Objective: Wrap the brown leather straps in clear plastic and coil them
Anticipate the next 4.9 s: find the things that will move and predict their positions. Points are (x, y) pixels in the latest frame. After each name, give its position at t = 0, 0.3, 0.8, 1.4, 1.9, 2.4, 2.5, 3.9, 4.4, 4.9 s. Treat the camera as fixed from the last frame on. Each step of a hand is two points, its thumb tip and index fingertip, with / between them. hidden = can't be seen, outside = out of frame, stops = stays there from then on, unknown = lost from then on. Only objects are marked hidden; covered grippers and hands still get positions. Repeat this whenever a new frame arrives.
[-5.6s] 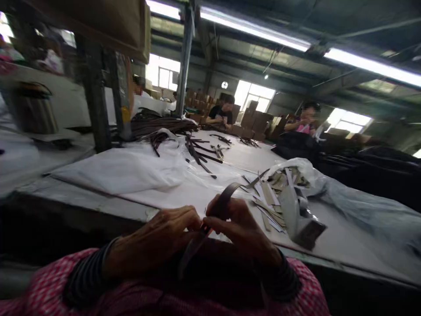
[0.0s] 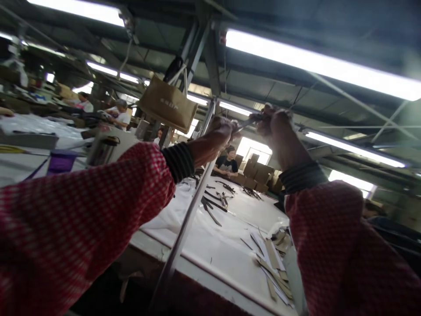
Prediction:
brown leather strap in clear plastic sleeve: (209, 169) (223, 170) (230, 194) (221, 231) (226, 223) (218, 211) (219, 207) (225, 196) (214, 196) (215, 198)
right hand: (260, 105)/(263, 111) (245, 121)/(247, 131) (233, 192)/(227, 204) (223, 239)/(223, 232) (235, 222)/(231, 218) (232, 213)/(231, 218) (233, 202)/(230, 204) (230, 200)/(223, 195) (223, 205)/(216, 192) (221, 200)/(208, 211)

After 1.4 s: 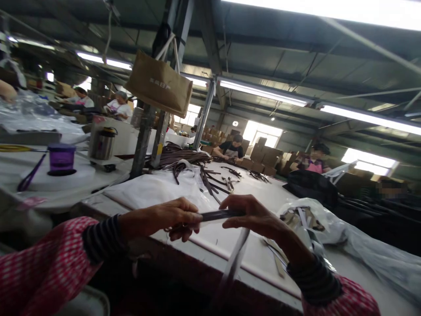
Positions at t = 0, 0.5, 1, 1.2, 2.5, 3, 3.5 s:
brown leather strap in clear plastic sleeve: (220, 215) (227, 206) (218, 195) (219, 190) (223, 178) (211, 179) (208, 180)
left hand: (206, 219)/(197, 233) (201, 221)/(196, 233) (187, 198)/(187, 213) (187, 212)/(186, 226) unknown
right hand: (223, 223)/(223, 215) (237, 205)/(233, 201) (233, 196)/(233, 201) (234, 184)/(231, 187) (228, 182)/(221, 177) (221, 187)/(213, 174) (216, 182)/(203, 195)

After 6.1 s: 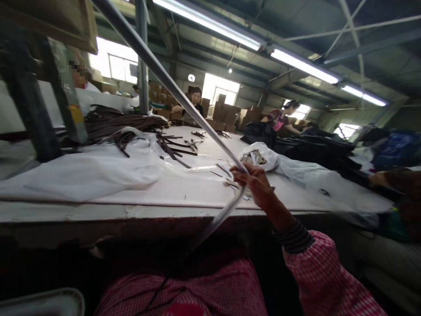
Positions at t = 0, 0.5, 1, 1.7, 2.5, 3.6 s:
brown leather strap in clear plastic sleeve: (210, 132) (257, 139) (250, 164) (236, 214) (232, 216) (217, 221)
right hand: (233, 172)/(232, 172) (405, 185)/(391, 196) (266, 234)/(262, 214) (250, 210)/(243, 208) (247, 214)/(240, 215) (235, 205)/(230, 207)

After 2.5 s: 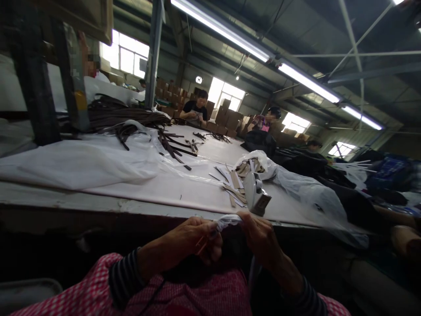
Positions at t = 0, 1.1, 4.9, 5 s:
brown leather strap in clear plastic sleeve: (227, 221) (211, 225) (199, 200) (201, 213)
left hand: (217, 221)/(222, 245) (202, 231)/(202, 252) (201, 209)/(198, 210) (192, 227)/(195, 224)
right hand: (243, 221)/(235, 221) (231, 210)/(226, 212) unknown

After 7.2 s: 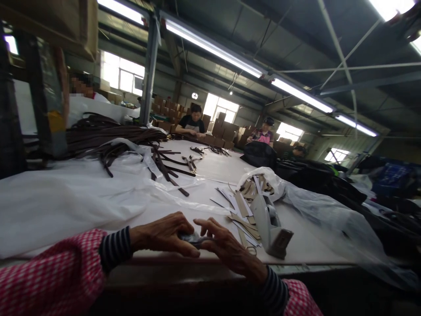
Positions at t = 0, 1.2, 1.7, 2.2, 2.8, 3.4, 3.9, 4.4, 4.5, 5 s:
brown leather strap in clear plastic sleeve: (192, 238) (187, 227) (191, 226) (194, 204) (192, 210) (195, 214) (196, 207) (195, 219) stops
small beige paper strip: hidden hidden hidden (242, 226) (238, 220) (205, 213) (199, 213) hidden hidden hidden
left hand: (199, 256)/(180, 248) (182, 239)/(184, 241) (184, 236)/(192, 232) (199, 209)/(193, 214) (193, 198)/(196, 204) (196, 203)/(197, 207) (200, 212)/(193, 215) (198, 228)/(195, 230) (198, 228)/(197, 225) (200, 226)/(196, 218)
right hand: (200, 244)/(192, 228) (188, 244)/(188, 228) (188, 240)/(190, 231) (244, 236)/(246, 236) (249, 230)/(250, 236) (214, 221)/(210, 221) (203, 222)/(197, 222) (199, 228)/(199, 230) (197, 227)/(200, 227) (197, 225)/(197, 224)

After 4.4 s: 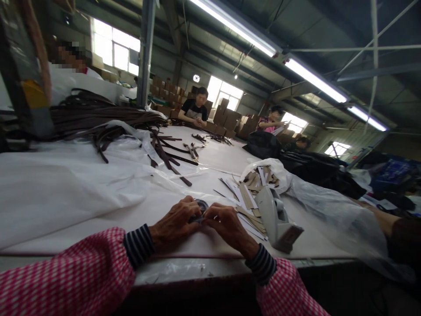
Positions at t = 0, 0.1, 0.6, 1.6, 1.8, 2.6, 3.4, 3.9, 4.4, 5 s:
piece of clear tape: hidden hidden hidden hidden hidden hidden (295, 221) (300, 240) (239, 228) (201, 215)
left hand: (202, 221)/(200, 223) (203, 221)/(201, 218) (204, 220)/(201, 211) (203, 218)/(204, 222) (203, 217)/(202, 224) unknown
right hand: (203, 221)/(203, 223) (202, 220)/(204, 221) (202, 219)/(201, 217) (206, 216)/(198, 218) (207, 224)/(200, 223) (225, 239)/(220, 216) (299, 222)/(301, 227) (297, 239)/(304, 247) (238, 231)/(242, 242) (201, 215)/(204, 223)

